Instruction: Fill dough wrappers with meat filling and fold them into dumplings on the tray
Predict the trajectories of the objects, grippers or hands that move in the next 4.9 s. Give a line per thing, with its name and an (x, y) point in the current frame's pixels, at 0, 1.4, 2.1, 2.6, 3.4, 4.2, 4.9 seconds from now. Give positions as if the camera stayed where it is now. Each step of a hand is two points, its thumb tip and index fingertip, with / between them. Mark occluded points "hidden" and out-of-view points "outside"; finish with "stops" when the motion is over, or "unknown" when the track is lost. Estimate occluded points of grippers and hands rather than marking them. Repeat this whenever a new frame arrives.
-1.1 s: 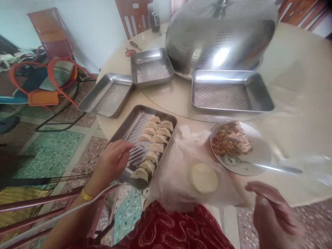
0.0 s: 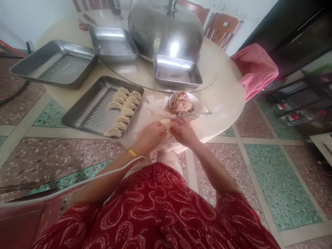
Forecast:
round dough wrapper: (166, 123) (170, 113) (176, 123) (184, 126) (181, 122) (194, 111) (176, 131)
left hand: (164, 131)/(165, 133) (161, 117)/(164, 116) (170, 114)/(184, 111) (181, 110)/(199, 112) (174, 106)/(192, 110) (174, 104)/(195, 106) (169, 112)/(187, 113)
right hand: (171, 129)/(170, 132) (172, 116)/(170, 117) (183, 140)/(176, 137) (189, 139)/(184, 135) (182, 140)/(184, 130) (201, 107)/(197, 104) (180, 149)/(176, 142)

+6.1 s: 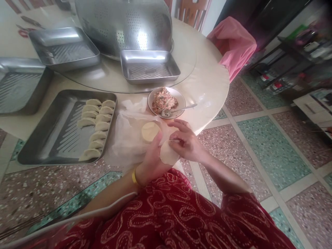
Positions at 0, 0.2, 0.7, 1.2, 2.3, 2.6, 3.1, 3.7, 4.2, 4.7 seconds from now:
round dough wrapper: (169, 152) (170, 152) (171, 151) (166, 143) (166, 143) (165, 141) (160, 135) (159, 134) (160, 135) (163, 138)
metal spoon: (179, 109) (179, 109) (179, 109) (179, 109) (179, 109) (179, 109) (179, 109) (181, 106) (185, 98) (182, 104)
left hand: (163, 131)/(180, 131) (164, 131)/(183, 133) (165, 134)/(177, 135) (155, 129)/(172, 128) (159, 132)/(172, 126) (158, 132)/(170, 128) (154, 125)/(162, 120) (153, 124)/(163, 121) (154, 125)/(163, 122) (155, 127)/(166, 125)
right hand: (171, 141)/(170, 144) (170, 141)/(167, 144) (171, 136)/(166, 138) (179, 132)/(178, 133) (173, 137)/(177, 142) (181, 133)/(181, 129) (188, 106)/(186, 106) (193, 108)/(189, 109) (192, 97)/(189, 99) (189, 105)/(185, 107)

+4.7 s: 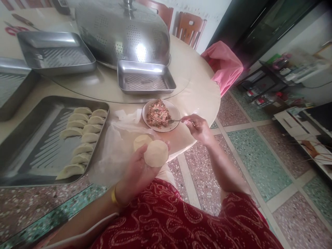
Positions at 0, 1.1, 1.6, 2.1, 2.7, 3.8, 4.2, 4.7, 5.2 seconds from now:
round dough wrapper: (156, 154) (158, 156) (157, 154) (157, 156) (157, 152) (160, 146) (159, 145) (160, 146) (162, 148)
metal spoon: (177, 120) (172, 127) (173, 122) (171, 123) (170, 125) (173, 138) (174, 146) (187, 143) (182, 152)
left hand: (149, 142)/(160, 140) (151, 144)/(163, 143) (151, 143)/(162, 142) (151, 144)/(163, 143) (152, 141)/(162, 140) (149, 135)/(163, 129) (145, 134)/(165, 129) (146, 135)/(165, 132) (154, 136)/(171, 134)
right hand: (185, 121)/(180, 122) (178, 134)/(172, 132) (182, 126)/(177, 125) (182, 118)/(177, 122) (182, 119)/(179, 124) (182, 136)/(175, 141) (193, 159)/(187, 156) (215, 160)/(209, 156) (207, 165)/(201, 163)

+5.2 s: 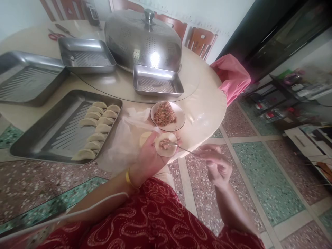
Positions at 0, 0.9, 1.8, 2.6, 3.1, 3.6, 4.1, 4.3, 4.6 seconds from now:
round dough wrapper: (166, 145) (166, 143) (164, 145) (161, 147) (159, 141) stops
metal spoon: (184, 149) (185, 146) (187, 128) (177, 121) (179, 133) (179, 143) (182, 145) stops
left hand: (160, 132)/(175, 133) (155, 132)/(171, 131) (155, 135)/(169, 135) (154, 137)/(166, 138) (150, 132)/(165, 131) stops
right hand: (206, 163)/(202, 159) (202, 165)/(199, 159) (191, 134)/(188, 132) (186, 114)/(184, 118) (198, 134)/(195, 133) (200, 150)/(193, 147) (199, 160)/(191, 155) (205, 160)/(196, 156) (201, 156)/(195, 153)

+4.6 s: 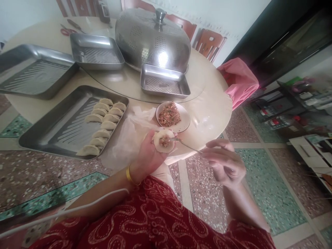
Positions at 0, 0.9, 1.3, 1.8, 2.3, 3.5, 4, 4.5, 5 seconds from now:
round dough wrapper: (164, 141) (170, 143) (179, 145) (180, 146) (186, 157) (177, 145) (177, 144) (179, 145) (182, 148)
metal spoon: (189, 147) (183, 129) (184, 125) stops
left hand: (155, 130)/(170, 130) (162, 130)/(178, 132) (171, 132)/(187, 135) (171, 132)/(187, 136) (177, 137)/(196, 146) (165, 128)/(190, 135) (164, 126)/(188, 133) (167, 132)/(191, 136) (169, 132)/(190, 135)
right hand: (208, 161)/(203, 158) (194, 129)/(189, 128) (219, 126)/(211, 121) (236, 130)/(226, 122) (209, 158)/(188, 142) (205, 173)/(193, 151) (183, 189)/(178, 164) (174, 190)/(167, 162) (220, 126)/(213, 119)

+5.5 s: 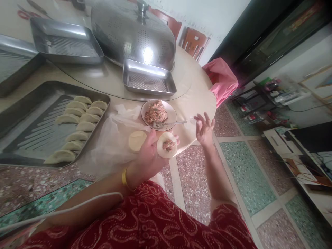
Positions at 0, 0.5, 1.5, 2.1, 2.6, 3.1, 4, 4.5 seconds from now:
round dough wrapper: (167, 145) (167, 144) (161, 139) (163, 142) (162, 142) (161, 143) (163, 145) (166, 150)
left hand: (155, 129)/(176, 130) (156, 129)/(178, 134) (145, 123)/(167, 125) (148, 125)/(172, 125) (146, 123)/(169, 125) (145, 123)/(170, 125) (149, 124)/(173, 129) (166, 136)/(178, 133)
right hand: (199, 121)/(193, 117) (174, 162)/(163, 141) (167, 179)/(158, 161) (160, 178)/(156, 163) (162, 182)/(156, 167) unknown

